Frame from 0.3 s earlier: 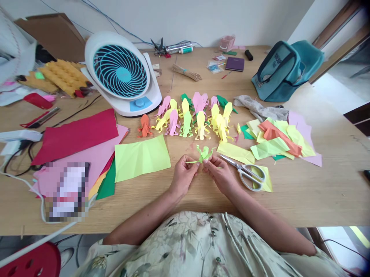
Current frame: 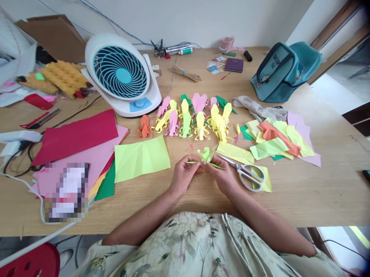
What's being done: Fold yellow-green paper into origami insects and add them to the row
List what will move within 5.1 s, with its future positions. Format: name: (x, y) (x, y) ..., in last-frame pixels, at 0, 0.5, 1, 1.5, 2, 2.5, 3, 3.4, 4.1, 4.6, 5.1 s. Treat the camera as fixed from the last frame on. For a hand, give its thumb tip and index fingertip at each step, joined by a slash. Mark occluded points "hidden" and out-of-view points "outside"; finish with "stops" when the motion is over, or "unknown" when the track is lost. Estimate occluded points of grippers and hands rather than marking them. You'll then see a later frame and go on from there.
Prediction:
yellow-green origami insect: (206, 156) (205, 157) (204, 157) (203, 158) (201, 158) (200, 159) (203, 157) (206, 156) (210, 153) (210, 153) (200, 162)
left hand: (203, 162)/(199, 163) (202, 164)/(200, 162) (205, 167)/(202, 167) (205, 168)/(201, 169) (204, 167)/(197, 171) (202, 168)/(196, 172) (203, 166)/(199, 169) (203, 167)/(201, 169) (198, 164)/(200, 166) (195, 159)/(195, 163) (202, 168)/(205, 165)
right hand: (201, 164)/(202, 165) (202, 164)/(207, 167) (201, 165)/(207, 168) (203, 167)/(205, 169) (202, 168)/(206, 170) (202, 168)/(205, 170) (203, 164)/(208, 168) (206, 162)/(210, 167) (211, 159)/(213, 165) (211, 160)/(214, 164) (205, 167)/(209, 173)

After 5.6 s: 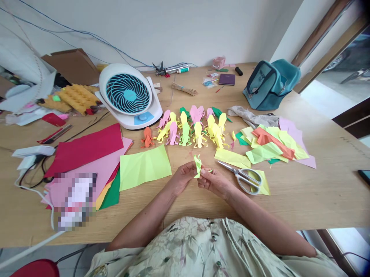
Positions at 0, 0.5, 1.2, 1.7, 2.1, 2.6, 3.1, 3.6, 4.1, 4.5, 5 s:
yellow-green origami insect: (198, 166) (198, 163) (203, 172) (209, 178) (197, 162) (198, 164) (197, 162) (195, 162) (192, 161) (193, 162) (190, 162)
left hand: (200, 171)/(204, 170) (195, 168)/(198, 170) (203, 175)/(199, 175) (206, 177)/(202, 171) (196, 165)/(191, 167) (201, 170)/(199, 172) (201, 168)/(195, 175) stops
right hand: (201, 172)/(205, 180) (199, 171)/(202, 174) (204, 169)/(204, 172) (203, 173)/(205, 172) (202, 170)/(200, 171) (203, 169)/(205, 168) (202, 168)/(205, 173) (201, 169)/(205, 171) (200, 169)/(203, 173) (201, 168)/(204, 172) (202, 172)/(200, 174)

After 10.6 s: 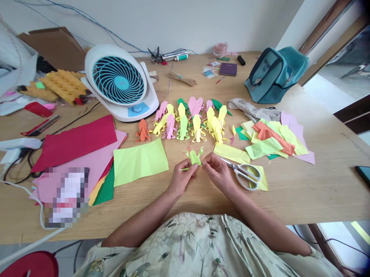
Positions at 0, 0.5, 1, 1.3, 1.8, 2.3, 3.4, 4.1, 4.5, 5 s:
yellow-green origami insect: (194, 158) (193, 155) (192, 154) (193, 154) (199, 158) (205, 157) (205, 156) (207, 158) (206, 156) (204, 157)
left hand: (199, 164)/(195, 171) (194, 160)/(195, 163) (193, 159)/(195, 163) (194, 160)/(195, 163) (199, 164)/(200, 169) (199, 164)/(197, 166) (199, 164)/(195, 163) (199, 164)/(196, 163) (201, 166)/(197, 163) (201, 166)/(197, 167)

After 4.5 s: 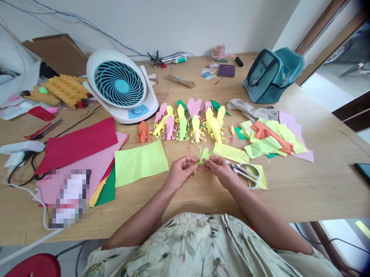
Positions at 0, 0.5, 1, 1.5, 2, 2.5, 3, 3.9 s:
left hand: (200, 166)/(196, 163) (201, 166)/(197, 167) (198, 167)/(195, 171) (200, 168)/(197, 165) (199, 166)/(198, 164) (196, 163)/(196, 166) (198, 167)/(198, 163) (195, 167)/(197, 160)

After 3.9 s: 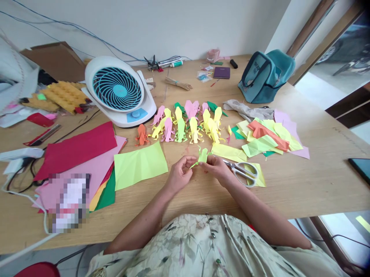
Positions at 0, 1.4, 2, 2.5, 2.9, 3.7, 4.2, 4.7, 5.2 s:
left hand: (194, 167)/(196, 161) (193, 165)/(195, 166) (193, 167)/(197, 167) (193, 166)/(196, 164) (192, 167)/(194, 167) (196, 168)/(197, 168) (197, 165)/(197, 174) (195, 164)/(194, 168) (195, 167)/(193, 170)

